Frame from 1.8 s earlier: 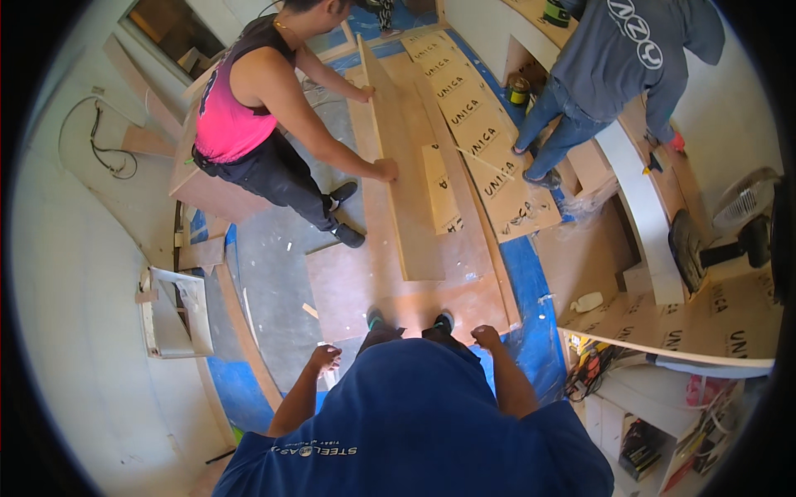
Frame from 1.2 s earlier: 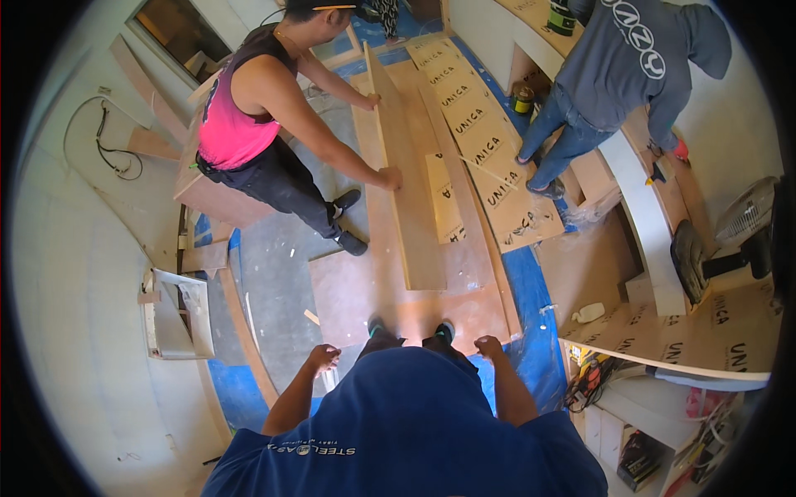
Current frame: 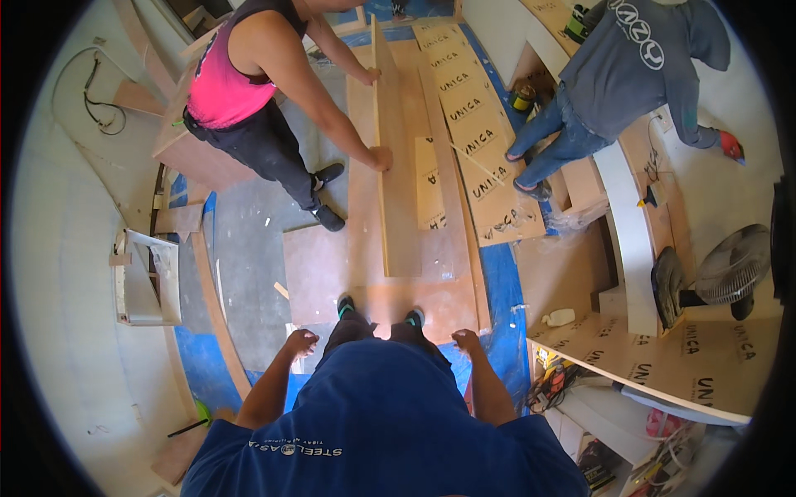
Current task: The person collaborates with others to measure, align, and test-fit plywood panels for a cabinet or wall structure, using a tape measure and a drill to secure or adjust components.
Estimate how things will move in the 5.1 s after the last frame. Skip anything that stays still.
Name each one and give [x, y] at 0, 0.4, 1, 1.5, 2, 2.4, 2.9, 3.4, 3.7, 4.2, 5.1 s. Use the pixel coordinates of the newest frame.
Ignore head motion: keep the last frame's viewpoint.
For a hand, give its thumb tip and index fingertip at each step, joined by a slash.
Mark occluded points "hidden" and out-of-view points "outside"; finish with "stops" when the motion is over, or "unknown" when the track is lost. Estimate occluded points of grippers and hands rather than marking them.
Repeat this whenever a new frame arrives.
right hand: [452, 335]/[453, 335] [450, 328]/[451, 330] [448, 321]/[448, 320] [450, 327]/[451, 326] [452, 321]/[452, 321] [455, 319]/[455, 318] [450, 325]/[450, 325] stops

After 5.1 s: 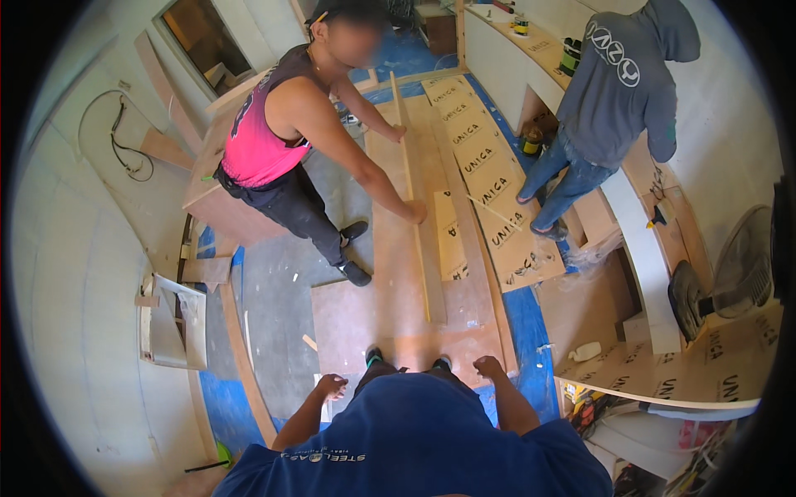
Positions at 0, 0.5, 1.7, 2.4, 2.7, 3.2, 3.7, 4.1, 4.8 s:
left hand: [347, 381]/[346, 385] [346, 382]/[345, 386] [326, 404]/[326, 405] [342, 425]/[344, 424] [330, 410]/[332, 410] [327, 381]/[327, 382] [333, 397]/[334, 398] [338, 406]/[339, 407] [343, 393]/[343, 396]
right hand: [472, 366]/[474, 365] [469, 366]/[472, 365] [488, 406]/[473, 412] outside [472, 332]/[476, 332] [490, 385]/[489, 388] [488, 372]/[489, 373] [479, 368]/[479, 368] [489, 369]/[489, 369]

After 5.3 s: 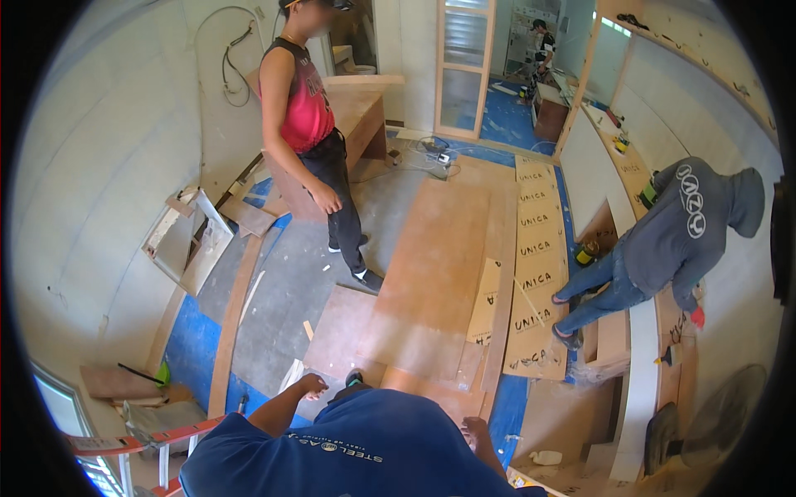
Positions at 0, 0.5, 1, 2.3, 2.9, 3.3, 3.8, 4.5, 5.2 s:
left hand: [329, 388]/[326, 390] [326, 390]/[323, 392] [345, 391]/[344, 392] [338, 394]/[336, 399] [342, 398]/[342, 401] [334, 403]/[335, 405] [318, 386]/[318, 389] [264, 387]/[263, 388] [267, 394]/[267, 396]
right hand: [464, 419]/[463, 420] [458, 418]/[458, 419] [469, 417]/[467, 418] [455, 422]/[455, 422] [458, 428]/[458, 429] [455, 429]/[455, 429] [434, 432]/[435, 433] [374, 459]/[376, 459] [373, 458]/[376, 458]

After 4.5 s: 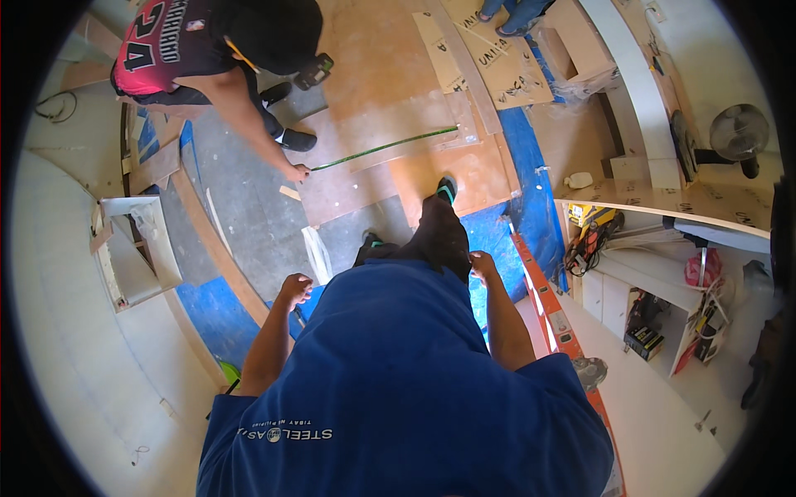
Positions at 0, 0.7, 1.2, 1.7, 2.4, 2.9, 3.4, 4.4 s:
left hand: [312, 282]/[312, 284] [320, 285]/[321, 288] [316, 279]/[319, 278] [317, 268]/[318, 268] [320, 274]/[320, 276] stops
right hand: [466, 255]/[466, 255] [466, 256]/[466, 254] [461, 242]/[463, 247] [457, 242]/[456, 241] [456, 233]/[455, 232] [458, 236]/[458, 239] [460, 245]/[461, 252] [464, 245]/[465, 246]

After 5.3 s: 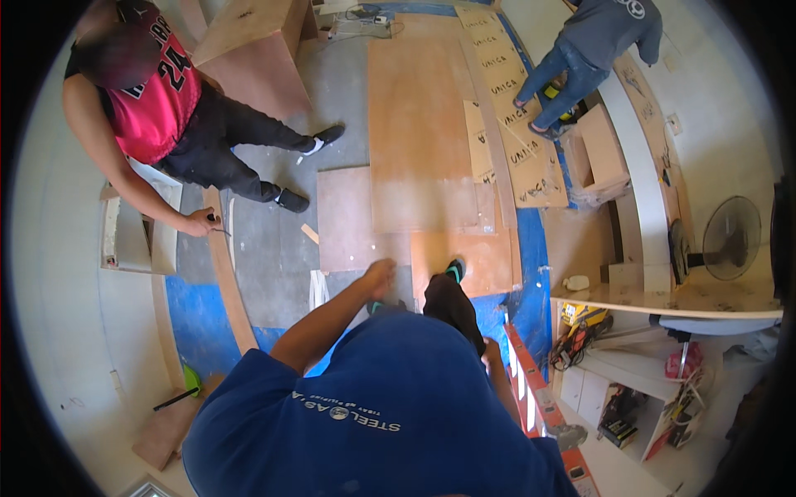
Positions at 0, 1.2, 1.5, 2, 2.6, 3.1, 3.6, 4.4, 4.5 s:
left hand: [394, 263]/[395, 267] [343, 301]/[335, 289] [329, 322]/[328, 327] [329, 321]/[332, 316] [354, 304]/[346, 312] [339, 324]/[336, 330] [345, 307]/[339, 316] [337, 308]/[335, 314] [336, 310]/[333, 316]
right hand: [476, 342]/[475, 338] [472, 312]/[471, 314] [468, 294]/[467, 295] [468, 315]/[467, 316] [478, 324]/[477, 324] [468, 316]/[469, 315] [470, 324]/[470, 324] [468, 318]/[468, 320] [466, 318]/[466, 319]

